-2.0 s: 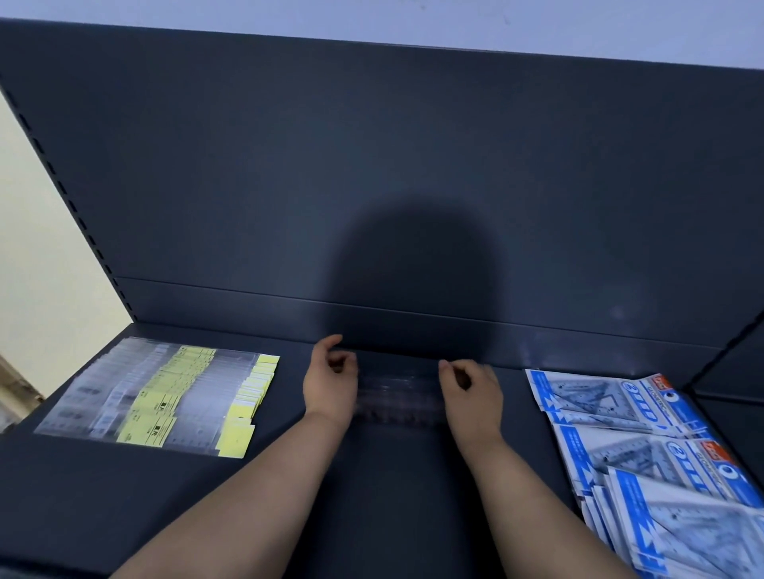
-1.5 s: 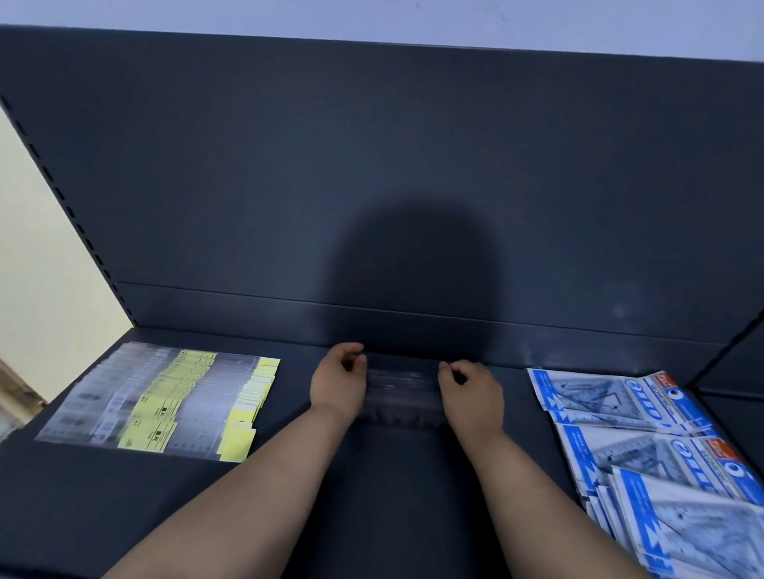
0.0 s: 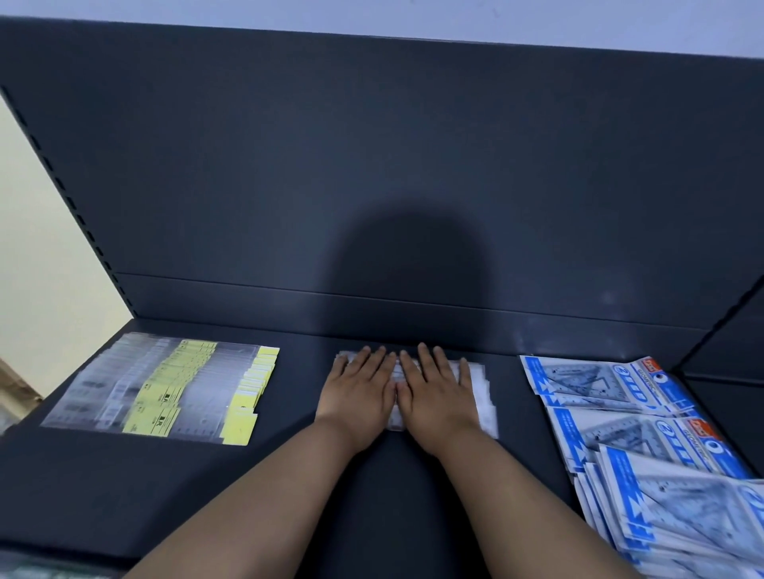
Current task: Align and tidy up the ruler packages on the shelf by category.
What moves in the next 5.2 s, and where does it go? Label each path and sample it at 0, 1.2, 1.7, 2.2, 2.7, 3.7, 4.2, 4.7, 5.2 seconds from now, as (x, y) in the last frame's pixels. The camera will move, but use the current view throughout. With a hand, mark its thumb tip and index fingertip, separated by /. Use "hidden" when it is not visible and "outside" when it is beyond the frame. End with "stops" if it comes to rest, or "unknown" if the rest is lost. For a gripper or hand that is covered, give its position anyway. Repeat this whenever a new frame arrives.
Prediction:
stack of clear ruler packs: (408, 392) (409, 407) (410, 405) (401, 410) stops
stack of blue set-square packs: (657, 472) (657, 472) (657, 472) (657, 472) (657, 472) (603, 486) (608, 497) (613, 499) (610, 461)
left hand: (391, 376)/(392, 343) (388, 407)/(386, 367) (395, 404)/(391, 365) (427, 439)/(431, 393) (564, 480)/(551, 427) (687, 576)/(635, 460) outside/(632, 476) outside/(640, 505) (665, 524)/(647, 456)
right hand: (404, 383)/(404, 344) (403, 411)/(422, 369) (407, 407)/(425, 368) (440, 439)/(462, 392) (584, 474)/(620, 422) outside/(672, 479) outside/(683, 490) outside/(677, 476) (724, 538)/(705, 457)

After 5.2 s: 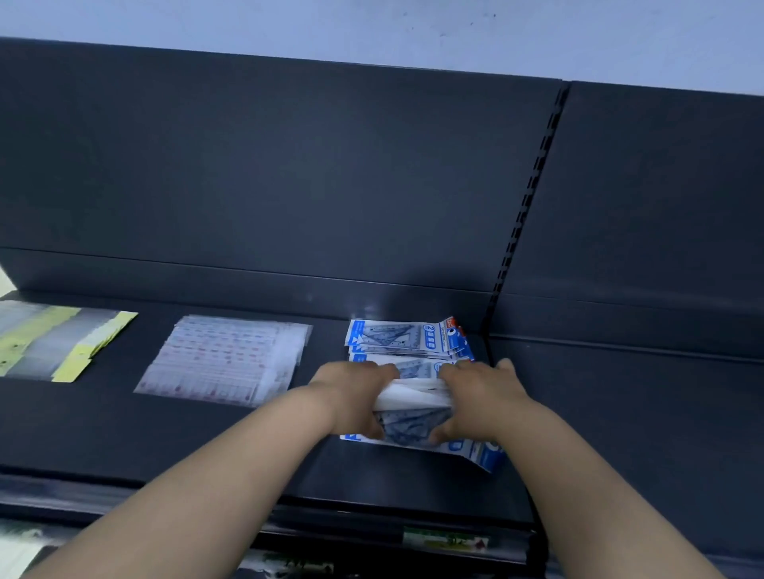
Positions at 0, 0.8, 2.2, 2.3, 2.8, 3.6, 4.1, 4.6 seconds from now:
stack of blue set-square packs: (414, 406) (403, 388) (421, 377) (422, 378) (418, 386) (412, 388) (411, 335) (414, 340)
left hand: (387, 429)/(392, 382) (391, 424)/(365, 350) (413, 355)/(376, 362) (412, 360)/(377, 360) (409, 375)/(368, 352) (381, 414)/(367, 355) (393, 325)/(389, 330) (406, 314)/(388, 328)
right hand: (426, 437)/(440, 383) (421, 419)/(419, 346) (444, 366)/(455, 369) (445, 364)/(453, 371) (439, 386)/(457, 370) (444, 417)/(456, 374) (430, 322)/(438, 324) (426, 319)/(441, 333)

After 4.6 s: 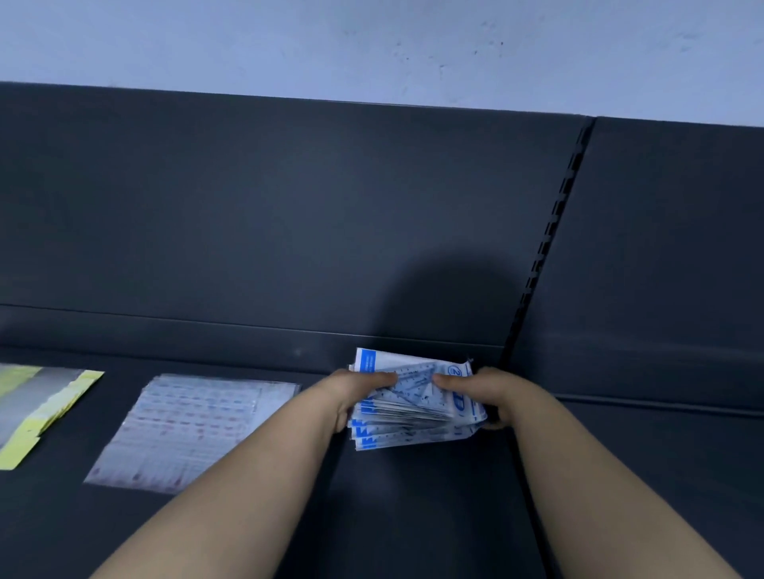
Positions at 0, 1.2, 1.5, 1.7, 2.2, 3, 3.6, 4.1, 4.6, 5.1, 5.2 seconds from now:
stack of blue set-square packs: (415, 399) (415, 448) (417, 455) (420, 440) (420, 442) (424, 454) (422, 450) (420, 419) (426, 437) stops
left hand: (406, 378)/(385, 388) (386, 448)/(371, 387) (388, 480)/(365, 377) (392, 466)/(367, 370) (383, 483)/(364, 390) (383, 499)/(367, 397) (386, 493)/(372, 407) (387, 445)/(363, 371) (395, 464)/(363, 361) (395, 462)/(380, 376) (394, 461)/(380, 376)
right hand: (429, 380)/(447, 392) (439, 465)/(454, 410) (440, 472)/(457, 418) (445, 453)/(461, 414) (452, 473)/(463, 424) (464, 486)/(469, 426) (458, 494)/(463, 427) (443, 437)/(452, 405) (450, 460)/(456, 420) (440, 401)/(458, 358) (409, 412)/(418, 371)

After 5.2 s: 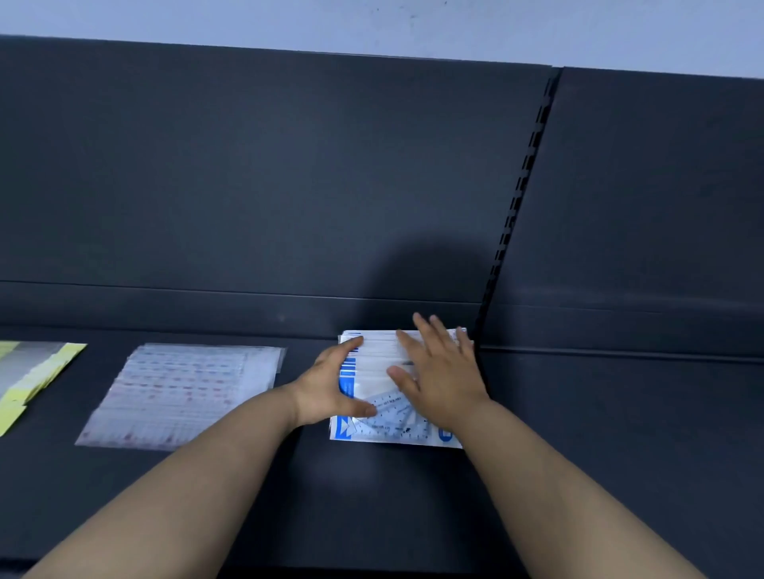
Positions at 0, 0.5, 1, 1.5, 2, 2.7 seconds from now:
stack of blue set-square packs: (402, 388) (407, 392) (405, 403) (405, 411) (407, 412) (405, 422)
left hand: (378, 411)/(363, 335) (390, 366)/(389, 335) (393, 385)/(390, 349) (387, 363)/(382, 329) (387, 368)/(381, 345) (379, 377)/(376, 343)
right hand: (390, 364)/(399, 328) (392, 380)/(394, 341) (404, 398)/(405, 350) (401, 364)/(409, 332) (404, 366)/(409, 350) (400, 367)/(408, 338)

